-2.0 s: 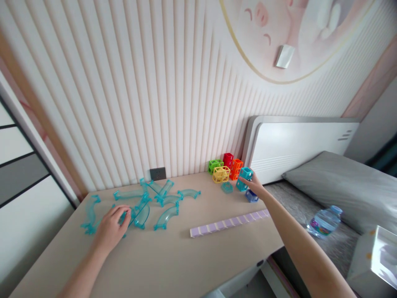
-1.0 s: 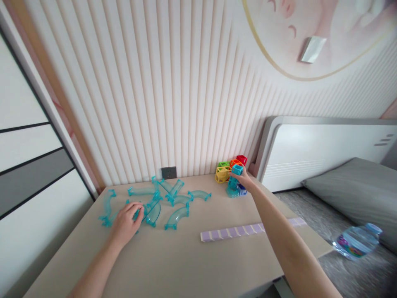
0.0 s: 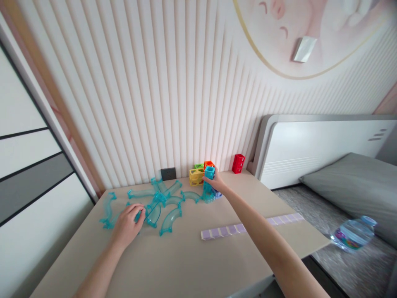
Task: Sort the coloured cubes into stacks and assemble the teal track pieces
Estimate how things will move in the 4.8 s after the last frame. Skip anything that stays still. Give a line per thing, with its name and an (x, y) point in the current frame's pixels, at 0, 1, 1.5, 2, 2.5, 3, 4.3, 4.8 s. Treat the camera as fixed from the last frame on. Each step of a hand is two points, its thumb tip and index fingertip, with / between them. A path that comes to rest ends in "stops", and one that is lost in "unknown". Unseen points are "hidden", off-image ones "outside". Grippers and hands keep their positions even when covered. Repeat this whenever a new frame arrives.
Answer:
lilac snake puzzle: (243, 228) (240, 233) (191, 231) (179, 199) (175, 202) (167, 176) (168, 168) (170, 168)
yellow cube stack: (197, 176) (189, 175) stops
left hand: (145, 210)/(146, 211) (188, 244)/(195, 229) (145, 241)/(150, 241) (142, 209)/(144, 211) (154, 207)/(143, 204) (149, 165)/(148, 164) (170, 167)/(163, 163) (165, 165)/(155, 172)
right hand: (203, 177)/(210, 163) (248, 233)/(244, 227) (199, 228)/(197, 226) (181, 203)/(181, 194) (183, 203)/(191, 208) (176, 172)/(177, 187) (179, 166)/(182, 183) (174, 180)/(176, 171)

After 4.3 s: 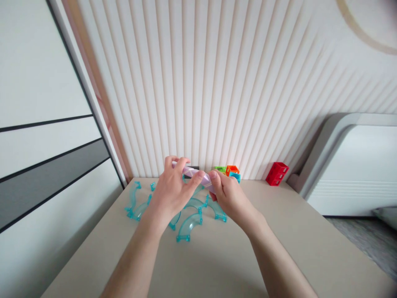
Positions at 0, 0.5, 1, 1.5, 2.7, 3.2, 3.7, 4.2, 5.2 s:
lilac snake puzzle: (202, 177) (200, 175) (211, 183) (206, 186) (207, 204) (204, 189) (201, 179) (194, 169) (197, 172)
left hand: (200, 170)/(191, 163) (194, 168)/(181, 173) (205, 181)/(188, 189) (191, 179)/(183, 188) (188, 188)/(190, 191) (194, 191)/(196, 190) (202, 184)/(193, 179) (192, 174)/(185, 173) (202, 177)/(191, 176)
right hand: (211, 171)/(212, 193) (202, 186)/(205, 175) (218, 178)/(218, 179) (223, 185)/(222, 187) (212, 228)/(229, 228) (212, 187)/(210, 191) (202, 190)/(206, 197) (203, 185)/(204, 187) (201, 184)/(205, 189)

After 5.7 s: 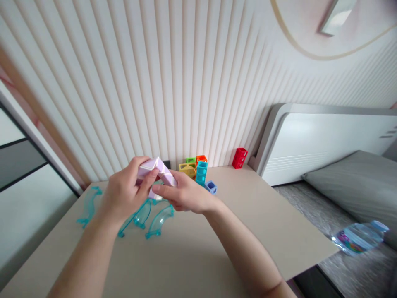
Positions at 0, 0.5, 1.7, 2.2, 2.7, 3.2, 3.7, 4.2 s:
lilac snake puzzle: (155, 168) (140, 160) (125, 150) (129, 148) (128, 160) (122, 182) (135, 181) (132, 182)
left hand: (155, 170)/(151, 162) (145, 160)/(135, 154) (128, 158)/(125, 163) (135, 158)/(135, 158) (131, 161)/(127, 173) (116, 176)/(97, 171) (123, 175)/(117, 178) (146, 171)/(145, 171)
right hand: (151, 190)/(157, 188) (158, 175)/(160, 177) (161, 165)/(150, 183) (151, 177)/(153, 177) (146, 193)/(145, 178) (154, 188)/(150, 182) (210, 153)/(209, 150) (204, 178)/(206, 166)

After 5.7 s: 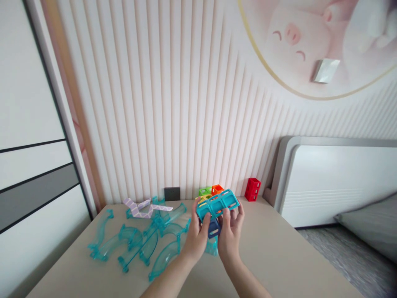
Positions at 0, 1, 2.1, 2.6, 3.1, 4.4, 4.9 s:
teal cube: (204, 210) (72, 261) (80, 268) stops
teal cube: (217, 204) (189, 234) (189, 221) (188, 215) hidden (188, 209) (188, 209)
teal cube: (230, 200) (181, 251) (183, 241) hidden hidden (183, 253) (183, 253)
blue cube: (213, 228) outside hidden hidden hidden (80, 293) (80, 293)
red cube: (252, 190) (252, 190) (252, 190) (252, 190) (252, 190) (252, 190) (245, 193)
red cube: (251, 196) (251, 196) (251, 196) (251, 196) (251, 196) (251, 196) (241, 202)
left hand: (206, 213)/(199, 199) (65, 269)/(69, 254) (75, 289)/(80, 268) (94, 297)/(104, 273) (101, 293)/(107, 271) (165, 262)/(171, 265) (174, 262)/(182, 247)
right hand: (227, 210)/(235, 201) (183, 252)/(187, 230) (185, 224)/(189, 215) (187, 211)/(188, 208) unknown

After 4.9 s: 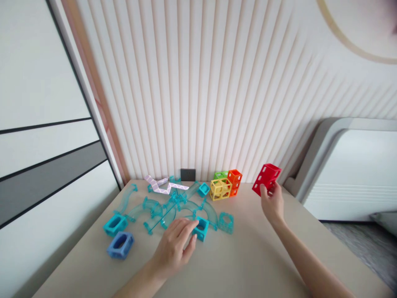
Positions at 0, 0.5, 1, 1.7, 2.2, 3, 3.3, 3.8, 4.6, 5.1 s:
red cube: (270, 171) (163, 236) (105, 189) (111, 203) stops
red cube: (265, 180) (179, 235) (200, 233) (202, 233) (194, 240) (160, 202) (151, 196) (151, 200) stops
red cube: (261, 189) (195, 235) (207, 246) (208, 246) (200, 262) (185, 253) (175, 258) (178, 252) stops
yellow cube stack: (220, 189) (220, 189) (220, 189) (220, 189) (220, 189) (220, 189) (220, 189) (220, 189) (225, 200) (226, 199)
left hand: (191, 234)/(199, 223) (177, 241)/(181, 224) (117, 194)/(113, 191) (115, 208)/(112, 212) unknown
right hand: (261, 185)/(267, 181) (192, 242)/(185, 227) (206, 247)/(210, 224) (206, 244)/(208, 223) (200, 249)/(198, 228) (178, 264)/(181, 231) (167, 277)/(165, 255) (212, 214)/(208, 206) (226, 198)/(226, 195) (232, 200)/(226, 192)

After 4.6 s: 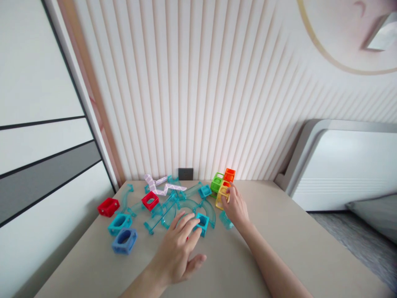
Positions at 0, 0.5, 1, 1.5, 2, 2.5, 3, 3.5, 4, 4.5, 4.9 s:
teal cube: (205, 191) (205, 191) (205, 191) (216, 192) (210, 197) (208, 197) stops
yellow cube stack: (223, 196) (225, 196) (236, 195) (239, 189) (242, 189) (242, 188) (246, 188) stops
green cube: (218, 178) (218, 178) (218, 178) (218, 178) (218, 178) (220, 177) (212, 177) (182, 215) (167, 198) (169, 202) (172, 208)
green cube: (216, 186) (216, 186) (216, 186) (216, 186) (216, 186) (222, 184) (224, 175) (198, 209) (191, 181) (189, 176) (189, 182)
green cube: hidden hidden hidden hidden hidden hidden (223, 188) (189, 234) (210, 255) stops
left hand: (205, 257)/(204, 233) (207, 254)/(209, 232) (213, 203)/(214, 196) (213, 192)/(211, 191) (209, 193)/(208, 196) (229, 189)/(226, 176) (214, 179)/(218, 171) (183, 216)/(184, 202) (166, 199)/(167, 191) (168, 208)/(170, 199) (169, 214)/(170, 205)
right hand: (225, 195)/(225, 192) (230, 196)/(224, 188) (239, 197)/(234, 190) (240, 194)/(239, 188) (247, 191)/(245, 185) (246, 191)/(244, 185) (248, 189)/(250, 182) (200, 220)/(201, 197) (190, 187)/(193, 172) (191, 180)/(189, 169) (185, 176)/(187, 177)

